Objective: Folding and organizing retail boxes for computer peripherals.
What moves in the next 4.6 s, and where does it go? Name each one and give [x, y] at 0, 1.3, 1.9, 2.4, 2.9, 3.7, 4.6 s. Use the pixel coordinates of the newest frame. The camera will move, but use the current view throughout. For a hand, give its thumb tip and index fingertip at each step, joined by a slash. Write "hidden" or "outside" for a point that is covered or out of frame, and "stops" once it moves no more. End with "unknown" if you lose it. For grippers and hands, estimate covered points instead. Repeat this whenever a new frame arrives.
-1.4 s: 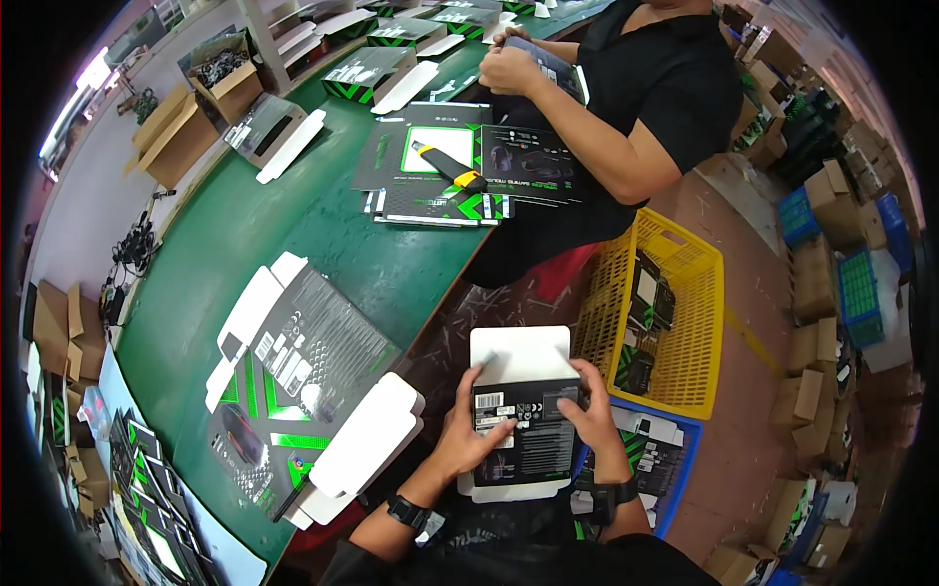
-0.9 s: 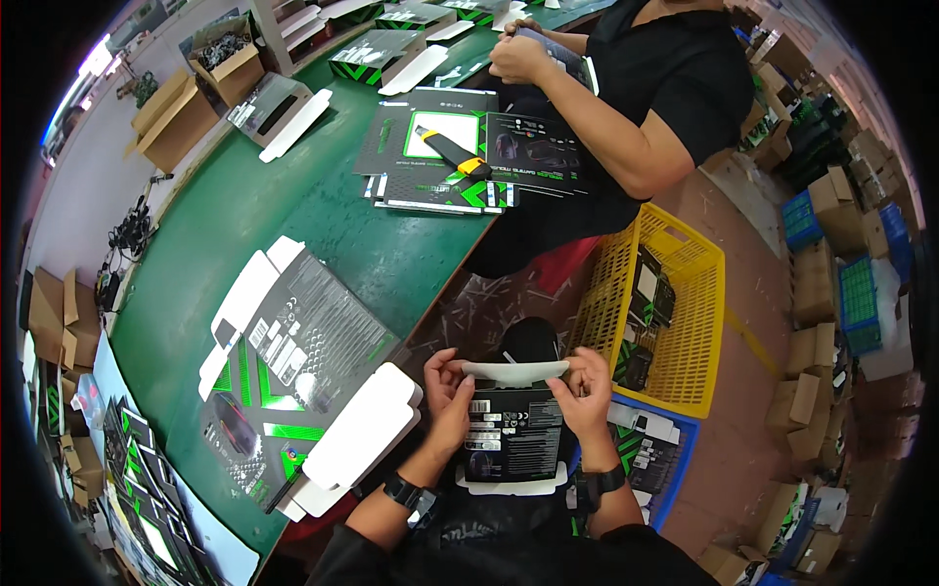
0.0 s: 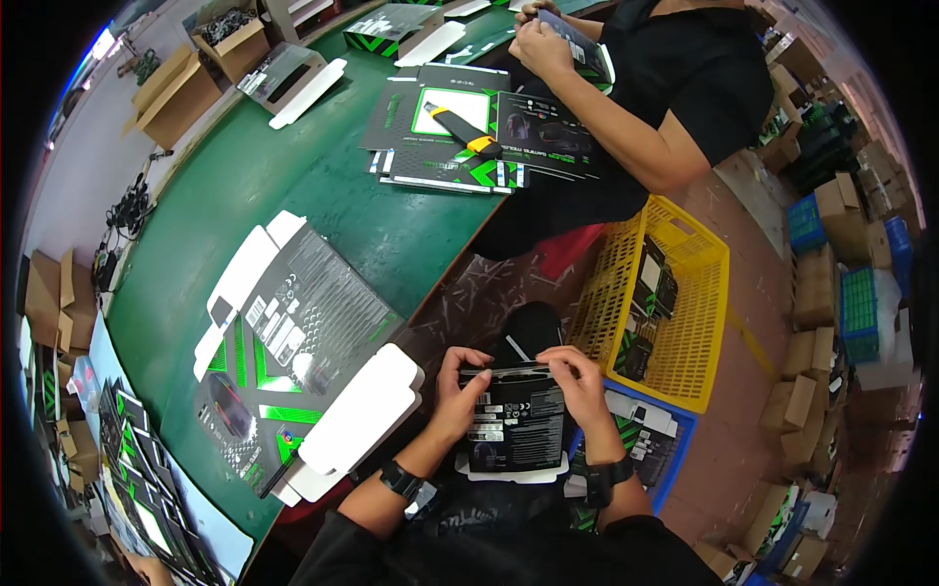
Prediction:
black and green retail mouse box: [515, 420] [516, 423] [515, 426] [515, 429] [524, 447] [118, 256] [118, 256]
black and green retail mouse box: [299, 359] [299, 359] [299, 359] [299, 359] [299, 359] [299, 359] [360, 494]
small thin blade tool: hidden hidden hidden [568, 390] [621, 390] hidden [448, 422]
left hand: [486, 369]/[481, 362] [504, 402]/[499, 382] [504, 401]/[500, 388] [499, 392]/[479, 365] [515, 444]/[491, 376] [279, 364]/[223, 338] [429, 427]/[367, 398]
right hand: [549, 365]/[541, 359] [548, 369]/[538, 368] [546, 398]/[542, 384] [546, 383]/[545, 379] [638, 350]/[622, 345] [566, 378]/[562, 328] [478, 392]/[470, 397]

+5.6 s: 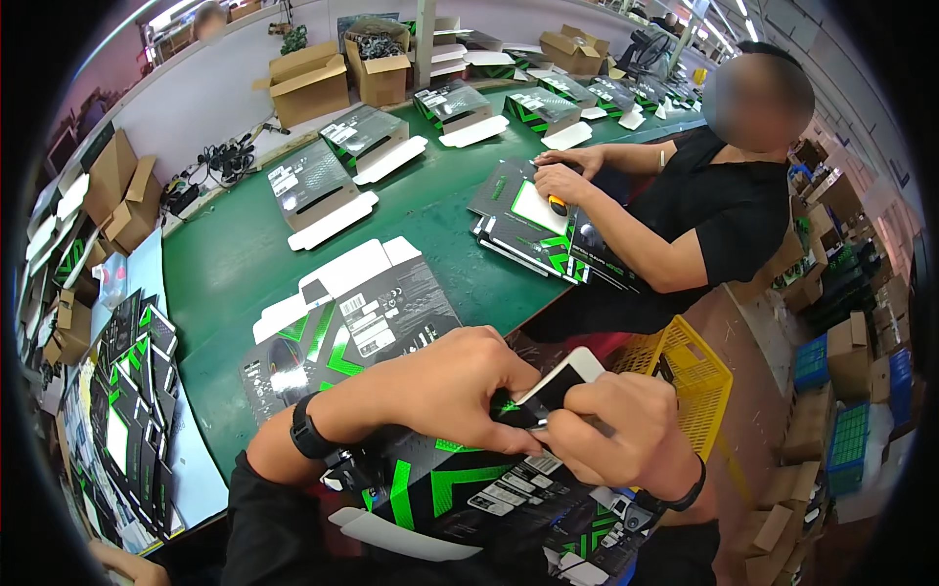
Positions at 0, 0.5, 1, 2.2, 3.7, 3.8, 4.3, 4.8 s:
black and green retail mouse box: [462, 476] [398, 308] [445, 382] [420, 379] [420, 378] [422, 373] [419, 377] [427, 381]
small thin blade tool: [540, 423] [579, 358] [611, 297] [627, 337] [619, 360] [609, 352] [597, 346] [601, 363]
left hand: [528, 445]/[506, 412] [472, 339]/[471, 364] [509, 426]/[501, 436] [496, 431]/[487, 437] [500, 430]/[493, 434] [499, 431]/[493, 436] [499, 435]/[492, 440] [500, 441]/[493, 445]
right hand: [555, 431]/[559, 422] [662, 346]/[670, 342] [607, 297]/[625, 293] [616, 331]/[637, 328] [606, 357]/[631, 349] [603, 349]/[622, 342] [591, 343]/[604, 338] [569, 365]/[603, 351]

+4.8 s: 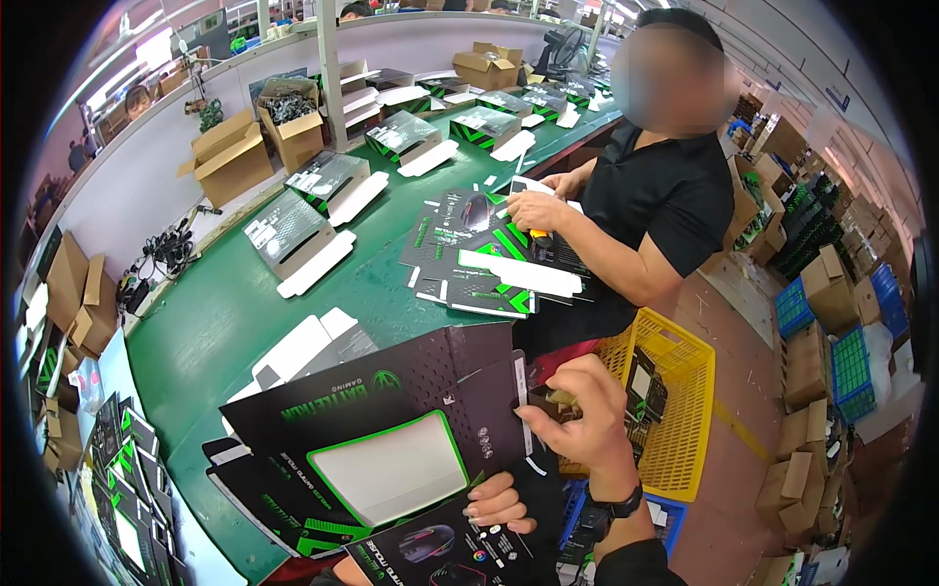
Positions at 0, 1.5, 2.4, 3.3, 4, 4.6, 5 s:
black and green retail mouse box: [381, 454] [368, 404] [616, 454] [521, 463] [537, 463] [531, 486] [521, 494]
small thin blade tool: [555, 398] hidden [656, 465] hidden hidden hidden hidden
left hand: [473, 491]/[467, 496] [255, 362]/[268, 385] [610, 547]/[583, 447] [492, 480]/[499, 470] [513, 481]/[493, 443] [506, 452]/[500, 449] [499, 445]/[500, 434]
right hand: [522, 407]/[553, 386] [619, 411]/[636, 410] [640, 462]/[666, 471] [557, 462]/[549, 457] [570, 465]/[590, 429] [561, 459]/[571, 455] [556, 455]/[556, 446]

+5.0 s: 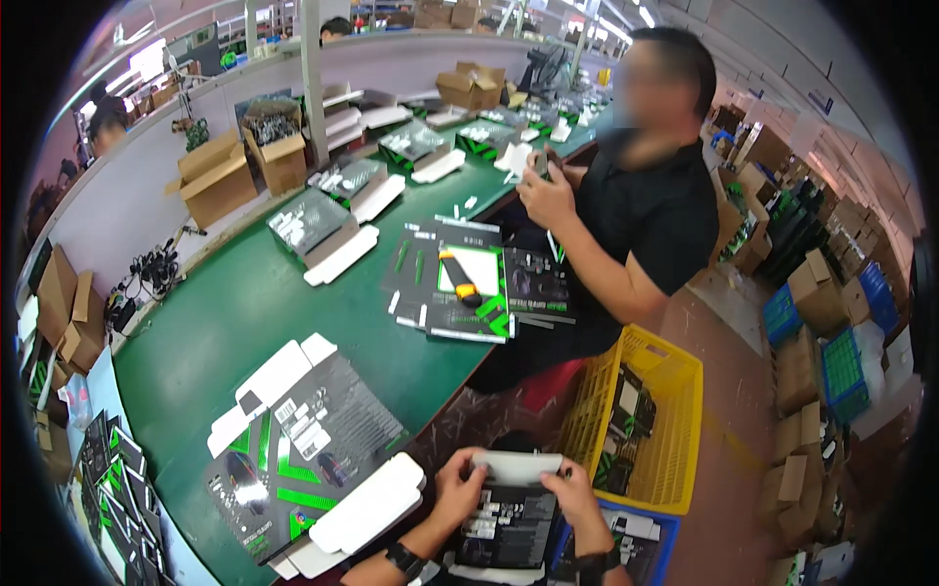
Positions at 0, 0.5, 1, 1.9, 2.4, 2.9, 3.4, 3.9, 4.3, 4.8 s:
black and green retail mouse box: [508, 516] [502, 516] [501, 515] [505, 514] [503, 513] [500, 519] [496, 520] [486, 516] [239, 275] [239, 275]
small thin blade tool: hidden [558, 484] [558, 488] [560, 487] [561, 496] [560, 508] [557, 504] [619, 496] [574, 489] [530, 486]
left hand: [484, 468]/[484, 457] [484, 480]/[476, 474] [476, 484]/[488, 485] [474, 486]/[481, 486] [486, 496]/[487, 491] [493, 507]/[488, 497] [494, 504]/[477, 484] [493, 534]/[452, 470] [215, 337]/[191, 325] [305, 450]/[235, 402]
right hand: [542, 476]/[541, 468] [539, 478]/[533, 474] [536, 481]/[531, 483] [535, 478]/[532, 478] [539, 485]/[531, 487] [533, 503]/[529, 499] [532, 500]/[533, 496] [642, 464]/[628, 471] [594, 451]/[583, 465] [564, 450]/[527, 453]

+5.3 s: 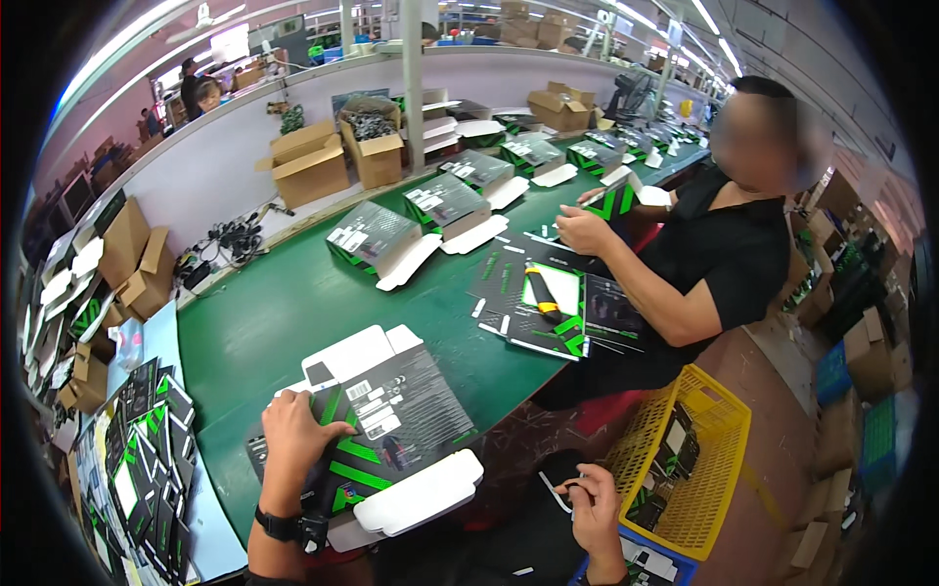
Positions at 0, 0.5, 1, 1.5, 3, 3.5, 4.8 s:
black and green retail mouse box: [370, 434] [362, 432] [381, 438] [369, 391] [549, 510] [437, 456] [422, 458]
small thin blade tool: [575, 491] [561, 487] [563, 488] [549, 486] [654, 513] [632, 387] [599, 415]
left hand: [351, 431]/[307, 409] [344, 425]/[303, 394] [358, 415]/[325, 396] [294, 387]/[301, 379] [510, 445]/[528, 438] [501, 476]/[496, 483] [500, 492]/[496, 497]
right hand: [575, 484]/[577, 469] [545, 486]/[560, 479] [537, 484]/[560, 474] [527, 486]/[545, 479] [634, 514]/[674, 498] [624, 391]/[636, 390] [593, 410]/[608, 410]

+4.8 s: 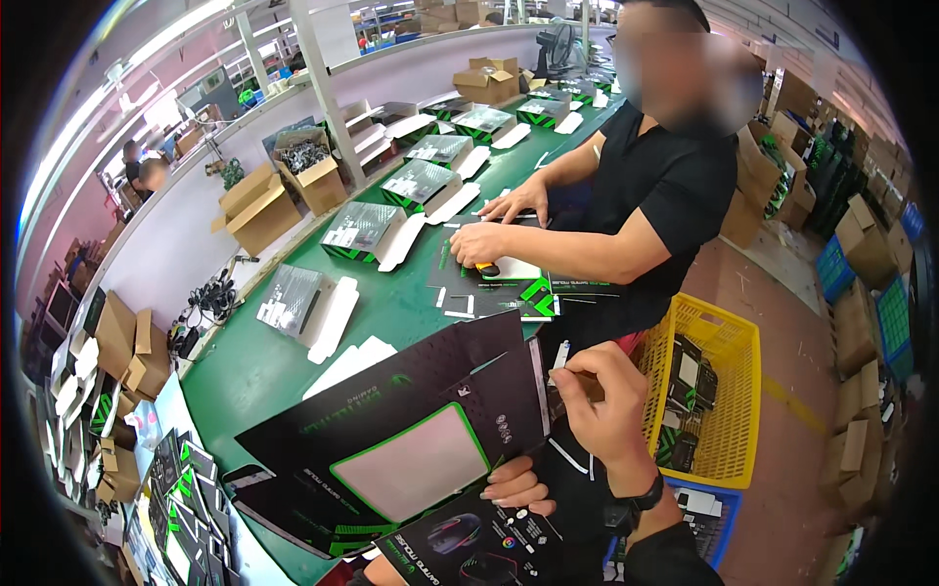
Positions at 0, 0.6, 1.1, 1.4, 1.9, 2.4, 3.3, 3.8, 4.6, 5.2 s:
black and green retail mouse box: [411, 454] [417, 440] [453, 434] [481, 439] [574, 435] [578, 454] [564, 478] [569, 475] [550, 496] [549, 500]
small thin blade tool: [565, 375] [566, 400] [598, 429] [617, 445] [646, 471] hidden hidden hidden hidden [603, 461]
left hand: [494, 471]/[491, 476] [499, 479]/[498, 483] [356, 401]/[366, 397] [439, 421]/[420, 436] [594, 489]/[544, 432] [569, 500]/[570, 476] [542, 491]/[550, 474] [544, 477]/[543, 452] [527, 460]/[529, 451] [520, 467]/[529, 464]
right hand: [557, 371]/[573, 368] [536, 397]/[563, 391] [574, 408]/[600, 386] [621, 399]/[645, 385] [608, 481]/[657, 469] [609, 431]/[630, 421] [600, 467]/[613, 450] [608, 460]/[626, 425] [581, 450]/[582, 445] [579, 455]/[577, 456]

